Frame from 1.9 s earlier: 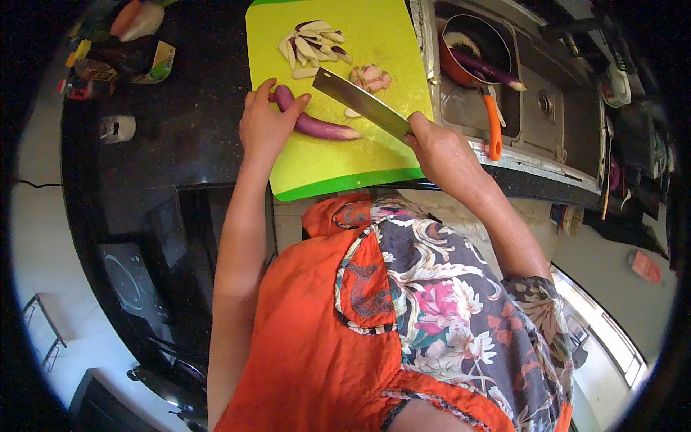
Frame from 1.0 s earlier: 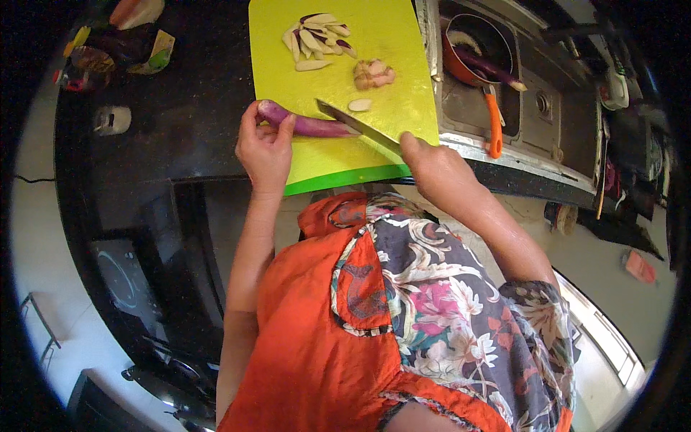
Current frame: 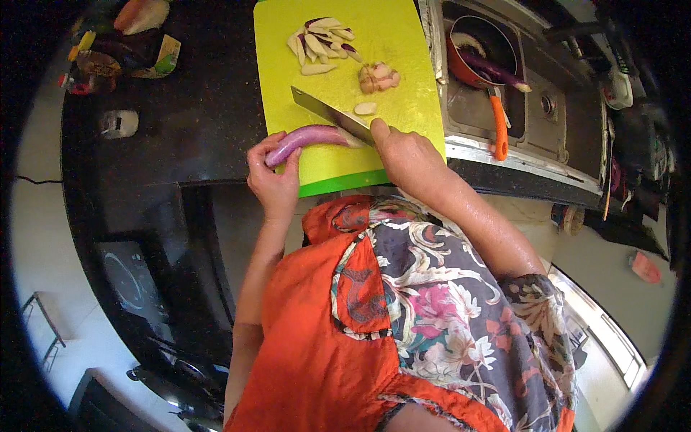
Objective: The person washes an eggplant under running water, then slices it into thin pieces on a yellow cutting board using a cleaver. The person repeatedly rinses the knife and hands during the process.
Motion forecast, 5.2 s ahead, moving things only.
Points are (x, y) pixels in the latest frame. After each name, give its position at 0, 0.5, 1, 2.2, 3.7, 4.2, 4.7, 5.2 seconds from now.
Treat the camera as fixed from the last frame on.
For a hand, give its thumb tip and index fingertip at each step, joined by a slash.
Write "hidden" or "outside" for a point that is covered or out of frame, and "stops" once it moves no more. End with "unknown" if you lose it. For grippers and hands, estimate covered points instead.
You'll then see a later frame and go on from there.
steel cleaver: (340, 117) (361, 138) (338, 107) (396, 123) (394, 150) (392, 152) (400, 152) (415, 152)
long purple eggplant: (306, 135) (307, 141) (305, 142) (285, 114) (221, 107) stops
left hand: (296, 149)/(273, 138) (294, 160)/(291, 143) (296, 158)/(293, 138) (277, 133)/(266, 112) (327, 140)/(326, 137) (296, 150)/(292, 150) stops
right hand: (385, 146)/(388, 138) (414, 174)/(413, 162) (382, 139)/(382, 129) (439, 164)/(447, 158) (430, 187)/(439, 179) (423, 184)/(432, 174) (426, 185)/(435, 176) (436, 183)/(444, 177)

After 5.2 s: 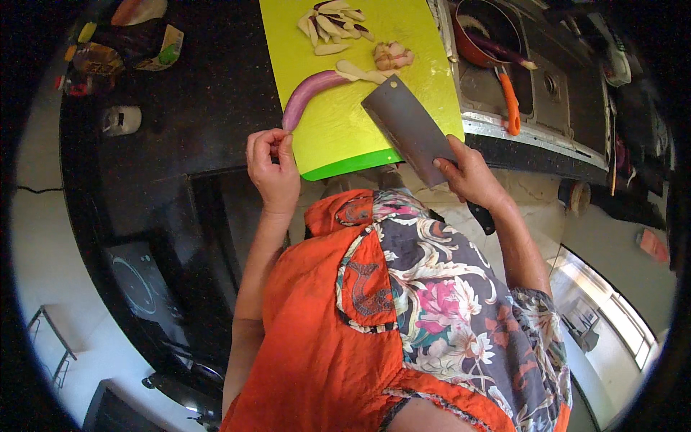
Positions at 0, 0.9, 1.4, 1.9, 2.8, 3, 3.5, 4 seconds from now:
steel cleaver: (412, 132) (391, 150) (468, 141) (557, 96) (603, 36) hidden (608, 91) (608, 85)
left hand: (287, 135)/(283, 136) (303, 145)/(299, 145) (246, 144)/(241, 144) (273, 84)/(265, 80) (216, 154)/(211, 160) (229, 139)/(216, 140) (556, 29)/(554, 23) unknown
right hand: (437, 163)/(445, 157) (414, 180)/(414, 169) (493, 187)/(486, 157) (551, 129)/(559, 131) (619, 86)/(624, 76) unknown

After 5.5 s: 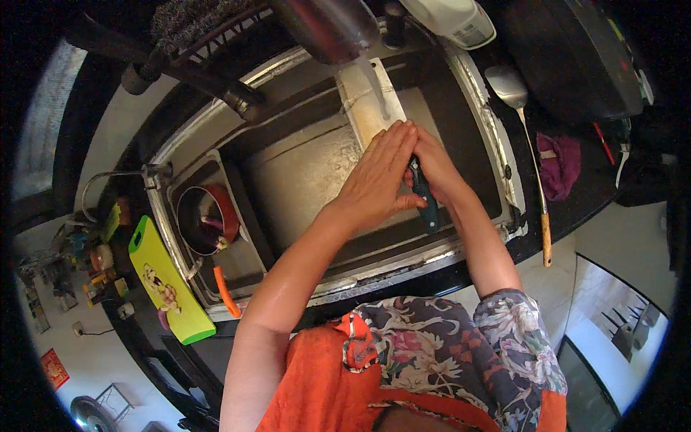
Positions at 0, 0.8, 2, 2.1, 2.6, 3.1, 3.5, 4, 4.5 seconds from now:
steel cleaver: (375, 108) (370, 110) (420, 188) (380, 174) (397, 281) (177, 279) (175, 312) (168, 324) (168, 324)
left hand: (419, 201)/(415, 129) (312, 143)/(306, 137) (302, 227)/(296, 222) (284, 257)/(276, 249) (162, 301)/(152, 296) (162, 326)/(152, 318) (166, 330)/(156, 323) stops
right hand: (402, 135)/(396, 136) (392, 142)/(388, 133) (414, 180)/(418, 173) (410, 187)/(412, 179) (368, 212)/(385, 192) (193, 295)/(192, 285) (189, 314)/(186, 309) (184, 335)/(178, 329) (181, 335)/(176, 331)

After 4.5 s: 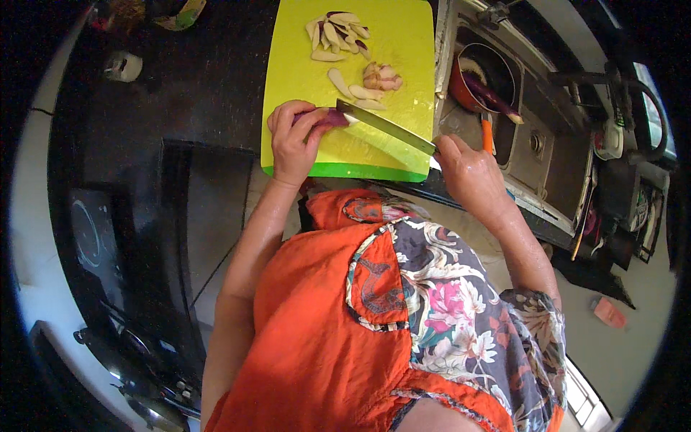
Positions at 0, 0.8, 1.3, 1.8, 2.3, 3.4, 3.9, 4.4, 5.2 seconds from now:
steel cleaver: (391, 129) (355, 113) (351, 119) (330, 119) (337, 127) (360, 136) (324, 107) (372, 142) (358, 132)
long purple eggplant: (317, 118) (322, 119) (317, 126) (317, 128) (313, 131) (321, 130) stops
left hand: (324, 129)/(324, 114) (327, 128)/(324, 115) (322, 139)/(325, 127) (323, 136)/(325, 125) (312, 147)/(321, 134) (316, 143)/(325, 131) stops
right hand: (445, 160)/(444, 150) (404, 141)/(402, 132) (411, 155)/(411, 144) (391, 147)/(389, 136) (397, 152)/(397, 141) (422, 165)/(419, 155) (379, 137)/(376, 126) (430, 180)/(430, 168) (420, 168)/(419, 158)

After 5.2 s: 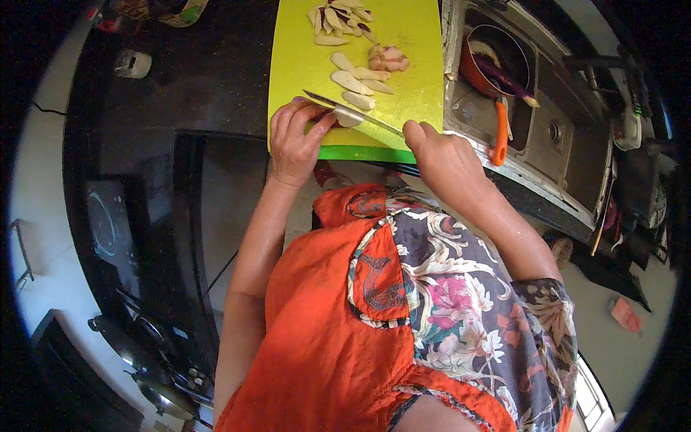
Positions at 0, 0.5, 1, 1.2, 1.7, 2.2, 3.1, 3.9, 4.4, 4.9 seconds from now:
steel cleaver: (358, 114) (326, 101) (350, 116) (320, 100) (348, 115) (313, 99) (309, 95) (334, 114) (333, 115) (301, 103)
left hand: (323, 126)/(332, 116) (325, 129)/(331, 117) (326, 126)/(331, 115) (324, 126)/(329, 117) (321, 130)/(331, 118) (319, 136)/(329, 127) (324, 127)/(329, 120) (318, 128)/(321, 117) (319, 128)/(324, 117) (319, 137)/(322, 127)
right hand: (424, 149)/(421, 138) (386, 132)/(382, 118) (413, 153)/(409, 139) (380, 133)/(375, 119) (412, 150)/(412, 138) (372, 126)/(369, 113) (369, 125)/(366, 113) (396, 143)/(390, 131) (403, 148)/(399, 134) (355, 127)/(353, 116)

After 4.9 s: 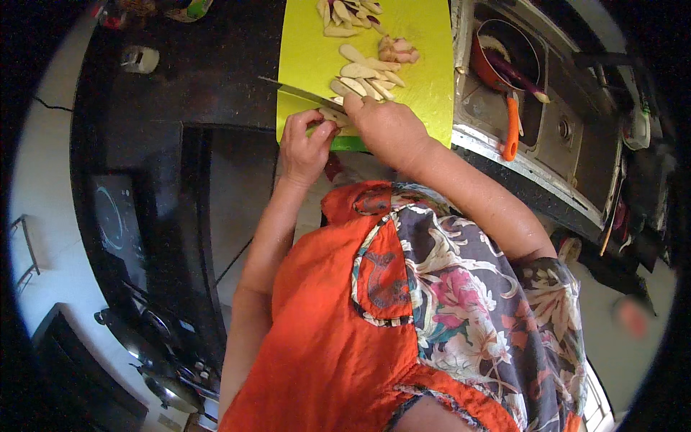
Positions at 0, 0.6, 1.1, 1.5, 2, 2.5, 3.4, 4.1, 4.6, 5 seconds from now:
steel cleaver: (309, 96) (355, 100) (387, 100) (388, 115) (382, 119) (370, 119) (352, 109) (337, 113) (354, 114) (350, 125)
long purple eggplant: (328, 118) (339, 110) (341, 111) (339, 111) (333, 114) (332, 113) (324, 105) (318, 116) stops
left hand: (328, 130)/(330, 120) (330, 122)/(337, 114) (330, 122)/(334, 106) (320, 122)/(322, 110) (316, 126)/(320, 114) (321, 123)/(321, 114) (317, 117)/(317, 109) (309, 125)/(311, 117) stops
right hand: (363, 120)/(361, 109) (416, 134)/(414, 122) (444, 143)/(446, 135) (437, 155)/(445, 147) (440, 158)/(438, 147) (425, 156)/(424, 145) (412, 148)/(412, 137) (393, 146)/(391, 133) (412, 155)/(412, 143) (406, 161)/(406, 149)

